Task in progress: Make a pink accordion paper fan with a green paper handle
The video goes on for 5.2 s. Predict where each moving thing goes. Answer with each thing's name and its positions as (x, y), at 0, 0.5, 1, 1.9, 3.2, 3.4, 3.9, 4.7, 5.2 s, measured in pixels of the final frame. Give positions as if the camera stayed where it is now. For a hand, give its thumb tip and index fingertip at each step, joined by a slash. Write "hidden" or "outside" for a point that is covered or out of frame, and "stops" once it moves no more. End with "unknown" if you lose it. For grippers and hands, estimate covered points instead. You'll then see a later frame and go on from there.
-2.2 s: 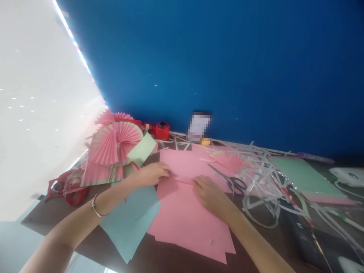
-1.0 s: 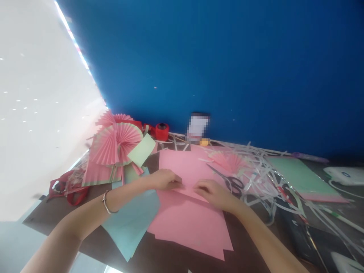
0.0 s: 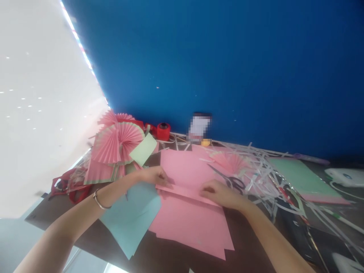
pink accordion-folded paper: (187, 192) (186, 185) (186, 179) (181, 176) (186, 178) (186, 178) (192, 181) (195, 180) (195, 182)
left hand: (170, 188)/(164, 191) (169, 180)/(167, 181) (170, 175)/(165, 175) (169, 174)/(166, 176) (167, 174)/(174, 175) (164, 173)/(174, 175) (178, 179)/(180, 177) (183, 177)/(189, 181) (179, 177)/(189, 182)
right hand: (200, 191)/(205, 199) (205, 187)/(207, 192) (205, 184)/(208, 188) (189, 179)/(192, 183) (203, 182)/(204, 187) (204, 183)/(203, 187) (206, 183)/(202, 187) (207, 185)/(204, 188) (210, 186)/(205, 189)

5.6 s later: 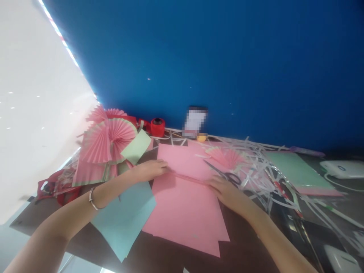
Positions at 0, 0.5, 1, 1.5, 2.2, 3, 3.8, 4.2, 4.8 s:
pink accordion-folded paper: (188, 177) (186, 178) (185, 179) (187, 180) (177, 171) stops
right hand: (213, 186)/(202, 186) (216, 190)/(206, 190) (205, 188)/(206, 192) (214, 187)/(209, 188) (196, 186)/(189, 185) (195, 187)/(189, 184) (198, 188)/(192, 186) (200, 187)/(195, 186) (201, 188)/(195, 187)

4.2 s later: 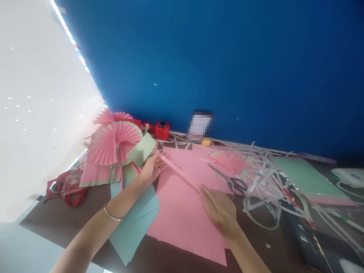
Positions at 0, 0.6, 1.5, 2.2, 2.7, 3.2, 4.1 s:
pink accordion-folded paper: (181, 174) (182, 176) (181, 177) (182, 177) (179, 175) (181, 190) (183, 202)
left hand: (158, 151)/(165, 153) (161, 153)/(164, 156) (176, 166)/(179, 166) (176, 165)/(181, 165) (174, 164)/(176, 162) (185, 180)/(187, 182) (185, 178)/(181, 183)
right hand: (205, 192)/(200, 191) (206, 193)/(201, 192) (207, 196)/(198, 190) (194, 191)/(196, 204) (197, 195)/(192, 198) (189, 197)/(184, 188) (193, 203)/(180, 199)

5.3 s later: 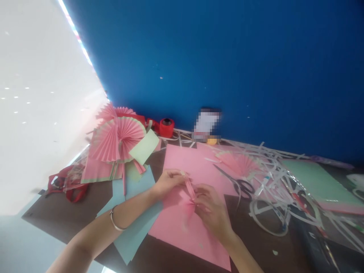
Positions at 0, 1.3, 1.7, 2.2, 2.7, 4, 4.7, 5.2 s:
pink accordion-folded paper: (190, 199) (188, 189) (188, 188) (188, 189) (189, 191) (196, 184) (195, 188) (196, 192)
left hand: (188, 177)/(189, 178) (185, 179)/(190, 171) (183, 173)/(190, 172) (182, 197)/(190, 178) (183, 186)/(184, 182) (184, 177)/(184, 174) (185, 183)/(184, 182) (188, 190)/(190, 191)
right hand: (193, 204)/(193, 206) (194, 200)/(200, 210) (194, 200)/(198, 211) (195, 200)/(202, 211) (195, 201)/(201, 211) (207, 189)/(211, 188) (209, 193)/(209, 192) (201, 196)/(196, 195)

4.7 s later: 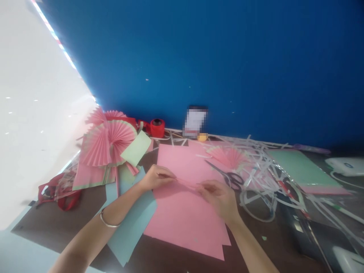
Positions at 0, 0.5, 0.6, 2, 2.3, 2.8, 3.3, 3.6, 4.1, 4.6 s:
small light green paper: (136, 148) (136, 148) (136, 148) (136, 148) (141, 141) (120, 128) (102, 132) (93, 134) (100, 133) (106, 132)
left hand: (176, 180)/(176, 179) (180, 187)/(182, 187) (181, 190)/(185, 187) (179, 189)/(181, 187) (146, 147)/(148, 142) (110, 137)/(109, 133) (121, 158)/(114, 142) (106, 152)/(105, 143) unknown
right hand: (199, 187)/(200, 186) (193, 191)/(188, 191) (192, 191)/(187, 192) (195, 192)/(193, 198) (202, 190)/(201, 196) (200, 195)/(199, 200) (200, 195)/(201, 198) (201, 194)/(201, 198) (201, 195)/(202, 199) (201, 193)/(204, 202)

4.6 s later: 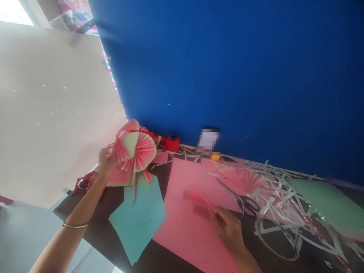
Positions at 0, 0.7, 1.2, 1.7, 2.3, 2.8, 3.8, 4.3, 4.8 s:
pink accordion-folded paper: (200, 199) (199, 180) (193, 176) (191, 173) (191, 184) (188, 177) (189, 188) (192, 188) (193, 189)
pink pleated fan piece with green edge: (242, 180) (242, 180) (240, 175) (228, 178) (235, 155) (201, 170) (212, 183) (210, 187) (210, 187)
left hand: (114, 152)/(111, 147) (204, 185)/(206, 186) (194, 179)/(197, 181) (192, 177)/(191, 181) (191, 174)/(192, 184) (190, 173)/(194, 180) (184, 183)/(188, 183) (180, 176)/(190, 176) unknown
right hand: (210, 210)/(213, 220) (221, 202)/(217, 194) (241, 178)/(243, 180) (223, 183)/(226, 189) (233, 163)/(234, 160) (202, 178)/(202, 180) (206, 191)/(205, 183) (202, 205)/(201, 197) (206, 211)/(196, 206)

